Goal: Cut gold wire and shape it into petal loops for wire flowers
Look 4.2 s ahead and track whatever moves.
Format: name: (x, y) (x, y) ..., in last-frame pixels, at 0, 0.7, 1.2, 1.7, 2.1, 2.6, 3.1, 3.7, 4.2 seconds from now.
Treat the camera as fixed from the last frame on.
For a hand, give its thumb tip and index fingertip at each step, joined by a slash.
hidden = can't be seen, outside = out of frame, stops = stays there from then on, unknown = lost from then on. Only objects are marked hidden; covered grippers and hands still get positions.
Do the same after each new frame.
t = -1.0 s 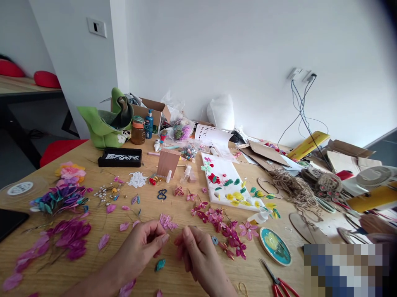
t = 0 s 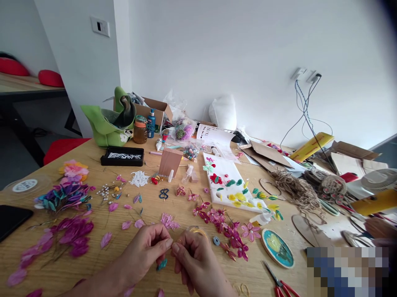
gold wire loop with twisted stem: hidden hidden hidden hidden hidden hidden (176, 252) (181, 268) (182, 274)
left hand: (178, 237)/(168, 249) (181, 241)/(168, 250) (181, 246)/(169, 258) (184, 242)/(174, 255) (182, 243)/(169, 254) (178, 239)/(167, 250) (174, 247)/(170, 254) (176, 259)/(178, 268) (170, 262)/(177, 273)
right hand: (172, 240)/(175, 255) (177, 235)/(179, 254) (174, 241)/(178, 265) (173, 243)/(176, 262) (174, 241)/(175, 263) (170, 245)/(173, 255) (277, 240)/(262, 242) outside outside/(202, 280)

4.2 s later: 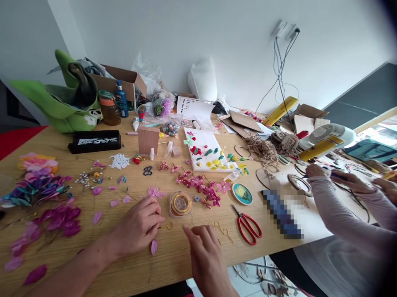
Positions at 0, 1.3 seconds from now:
left hand: (157, 221)/(164, 227) (155, 231)/(172, 231)
right hand: (196, 242)/(184, 226) (228, 232)/(224, 226)

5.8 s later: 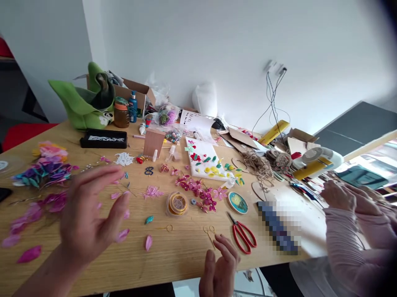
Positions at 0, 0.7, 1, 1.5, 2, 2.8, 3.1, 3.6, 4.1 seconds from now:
left hand: (133, 191)/(132, 173) (162, 200)/(167, 183) (160, 199)/(166, 182) (160, 201)/(168, 184) (161, 200)/(168, 184) (161, 202)/(168, 189) (161, 201)/(167, 189) (161, 197)/(164, 186) (166, 194)/(165, 185)
right hand: (214, 252)/(216, 245) (218, 215)/(213, 213) (182, 222)/(180, 194) (182, 223)/(177, 188) (179, 219)/(177, 197) (180, 214)/(177, 193) (181, 213)/(178, 191) (182, 209)/(180, 187) (172, 213)/(172, 186)

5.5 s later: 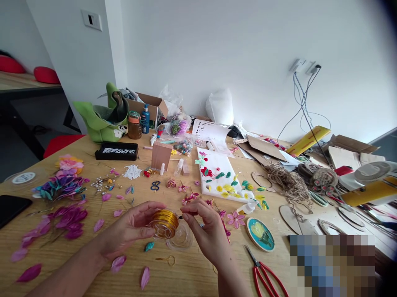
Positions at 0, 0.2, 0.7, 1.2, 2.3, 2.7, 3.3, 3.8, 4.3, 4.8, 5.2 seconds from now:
spool of gold wire: (165, 224) (165, 223) (164, 219) (162, 213) (162, 213) (162, 213) (162, 211) (162, 211) (165, 216) (165, 216) (160, 219)
left hand: (157, 230)/(165, 207) (158, 230)/(166, 208) (159, 228)/(166, 208) (160, 220)/(166, 204) (156, 221)/(167, 205) (157, 220)/(167, 204) (151, 222)/(162, 208) (151, 222)/(162, 203) (158, 228)/(165, 207) (165, 225)/(170, 205) (164, 223)/(170, 205)
right hand: (186, 214)/(181, 214) (185, 215)/(179, 216) (180, 220)/(174, 222) (177, 217)/(167, 212) (169, 217)/(163, 217) (164, 222)/(158, 224) (160, 232)/(153, 230) (157, 235)/(155, 239) (162, 229)/(159, 234) (163, 224)/(161, 231) (162, 217)/(162, 225)

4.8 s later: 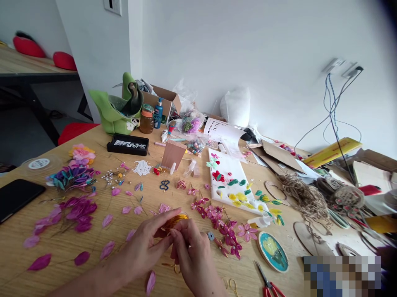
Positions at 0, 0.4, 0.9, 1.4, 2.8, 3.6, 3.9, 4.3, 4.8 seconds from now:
spool of gold wire: (176, 223) (171, 226) (174, 234) (178, 234) (174, 217) (175, 220) stops
left hand: (176, 233)/(182, 211) (176, 231)/(183, 211) (177, 228)/(184, 213) (175, 225)/(183, 222) (167, 211)/(171, 194) (168, 216)/(173, 197) (171, 220)/(176, 202) (171, 219)/(173, 198) (171, 218)/(173, 197)
right hand: (175, 232)/(172, 239) (174, 224)/(173, 232) (173, 216)/(172, 221) (168, 213)/(172, 215) (167, 237)/(161, 241) (182, 235)/(176, 244) (186, 234)/(181, 246) (179, 232)/(175, 245) (178, 234)/(173, 249)

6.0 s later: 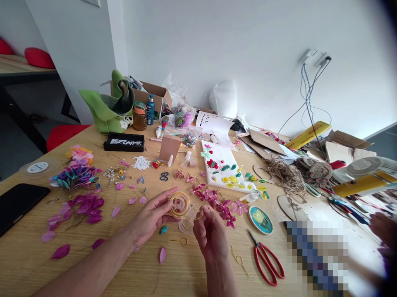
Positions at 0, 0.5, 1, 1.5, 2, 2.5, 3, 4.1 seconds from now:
left hand: (175, 202)/(178, 189) (177, 202)/(177, 187) (178, 203)/(178, 188) (170, 196)/(176, 188) (169, 194)/(174, 187) (173, 199)/(174, 187) (175, 200)/(173, 186) (174, 203)/(175, 191)
right hand: (204, 207)/(203, 216) (203, 206)/(200, 214) (202, 205)/(196, 207) (196, 210)/(191, 214) (198, 217)/(191, 223) (218, 205)/(215, 212) (209, 207)/(202, 216) (225, 216)/(220, 223)

